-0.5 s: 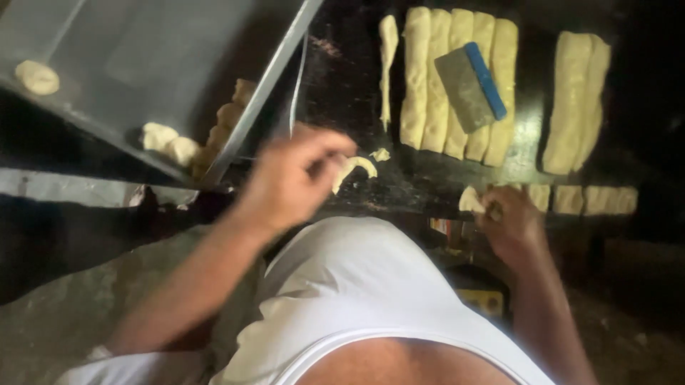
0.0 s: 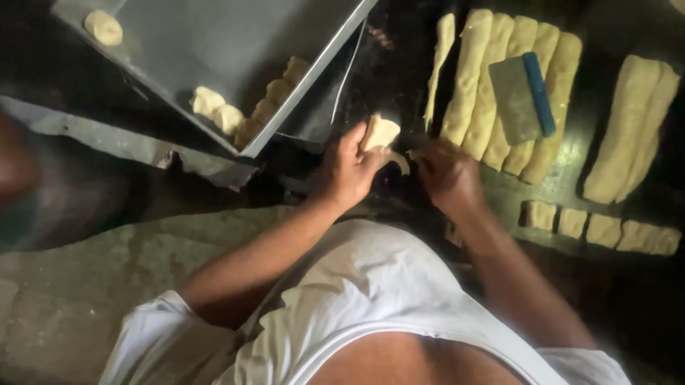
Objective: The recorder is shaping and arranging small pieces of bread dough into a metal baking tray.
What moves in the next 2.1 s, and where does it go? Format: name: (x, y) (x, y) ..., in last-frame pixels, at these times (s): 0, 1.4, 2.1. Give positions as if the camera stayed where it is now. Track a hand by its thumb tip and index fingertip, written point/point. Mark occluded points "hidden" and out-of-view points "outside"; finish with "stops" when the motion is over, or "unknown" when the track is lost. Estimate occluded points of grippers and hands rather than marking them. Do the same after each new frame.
small piece of bread dough: (379, 133) (419, 153) (430, 151)
left hand: (387, 149)/(388, 137) (416, 144)/(430, 144) (425, 170)/(426, 146)
right hand: (419, 163)/(417, 151) (418, 172)/(429, 148) (440, 150)/(447, 145)

